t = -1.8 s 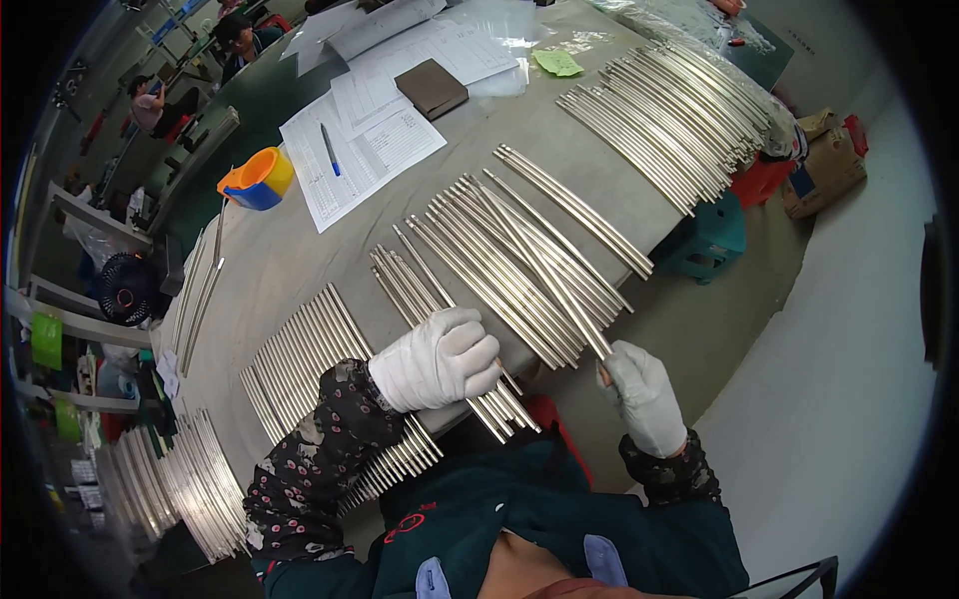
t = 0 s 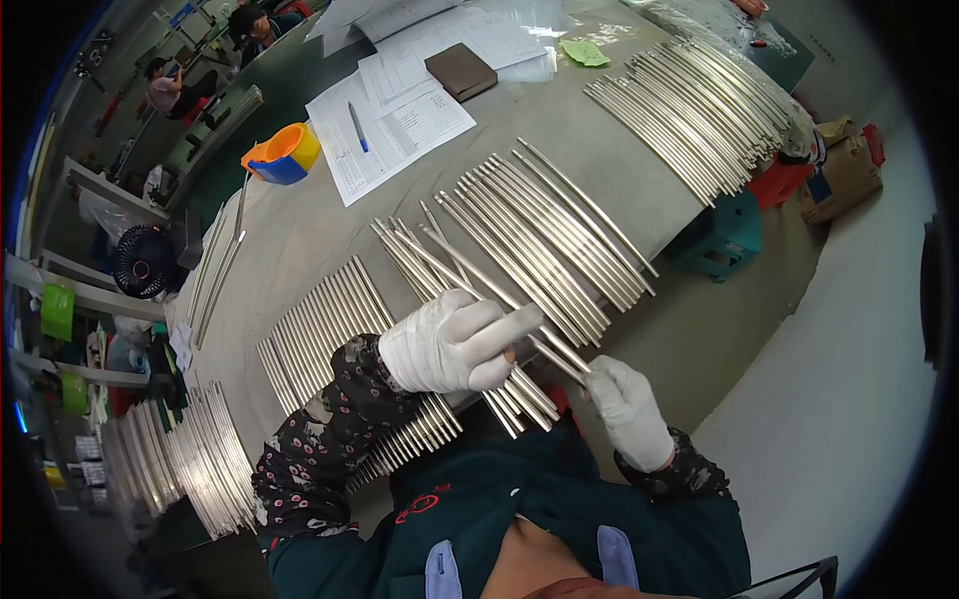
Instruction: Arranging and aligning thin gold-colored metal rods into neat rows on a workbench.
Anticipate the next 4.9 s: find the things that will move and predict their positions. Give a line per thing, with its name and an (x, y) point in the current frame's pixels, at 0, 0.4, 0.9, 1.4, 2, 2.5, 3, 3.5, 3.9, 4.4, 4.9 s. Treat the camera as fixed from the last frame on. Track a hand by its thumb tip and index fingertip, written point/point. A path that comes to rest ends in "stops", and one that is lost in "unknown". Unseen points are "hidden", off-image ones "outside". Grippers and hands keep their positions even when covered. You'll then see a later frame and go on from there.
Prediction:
pair of gold metal rods: (498, 298) (474, 318) hidden hidden hidden hidden hidden hidden hidden hidden hidden
small bundle of gold metal rods: (465, 322) (449, 325) (446, 321) (476, 287) (472, 292) (478, 288) (495, 275) stops
wide row of gold metal rods: (542, 247) (542, 247) (542, 237) (553, 209) (556, 213) (557, 203) (579, 183) stops
batch of gold metal rods: (658, 138) (658, 138) (658, 138) (658, 138) (658, 138) (658, 138) (658, 138) (660, 127) (652, 132) (640, 139) (638, 138)
left hand: (501, 346)/(505, 353) (472, 345)/(483, 348) (476, 356)/(480, 354) (507, 325)/(508, 318) (475, 391)/(519, 316) (483, 380)/(530, 299) (518, 358)/(547, 280) (515, 360)/(536, 285) (513, 361)/(534, 283) (502, 370)/(525, 291) unknown
right hand: (593, 367)/(589, 395) (541, 388)/(544, 392) (519, 309)/(513, 284) (559, 258)/(551, 206) (517, 286)/(508, 259) (549, 248)/(545, 196) (556, 207)/(557, 158) (669, 171)/(689, 133) (647, 178)/(667, 142) (654, 200)/(669, 159) (668, 195)/(672, 196)

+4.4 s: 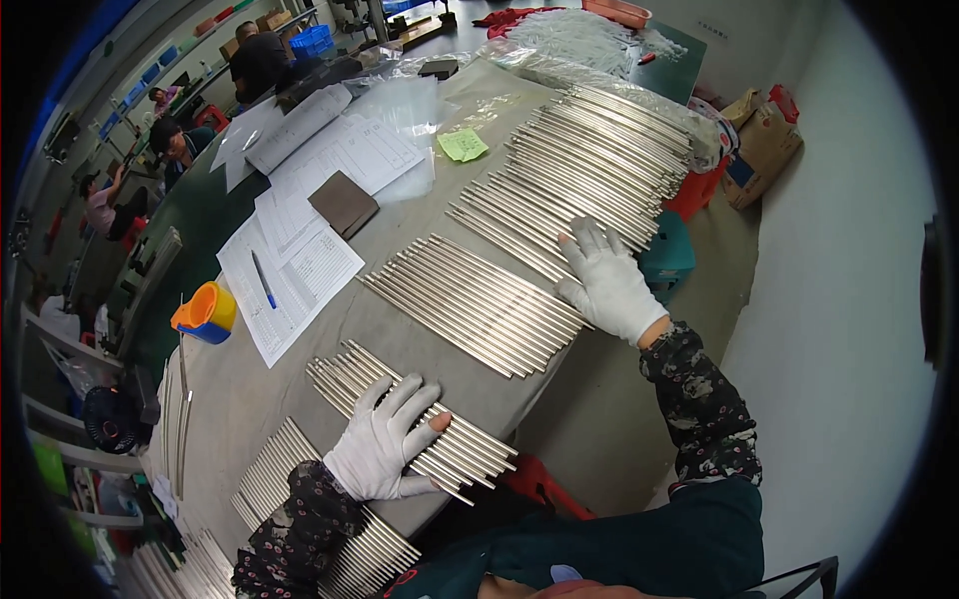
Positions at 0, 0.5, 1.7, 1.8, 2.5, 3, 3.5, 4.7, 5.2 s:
right hand: (557, 283)/(565, 234) (569, 277)/(574, 276) (565, 270)/(572, 271) (567, 270)/(574, 271) (591, 261)/(596, 243) (582, 275)/(597, 254) (582, 277)/(590, 252) (577, 274)/(589, 261) (578, 274)/(590, 263)

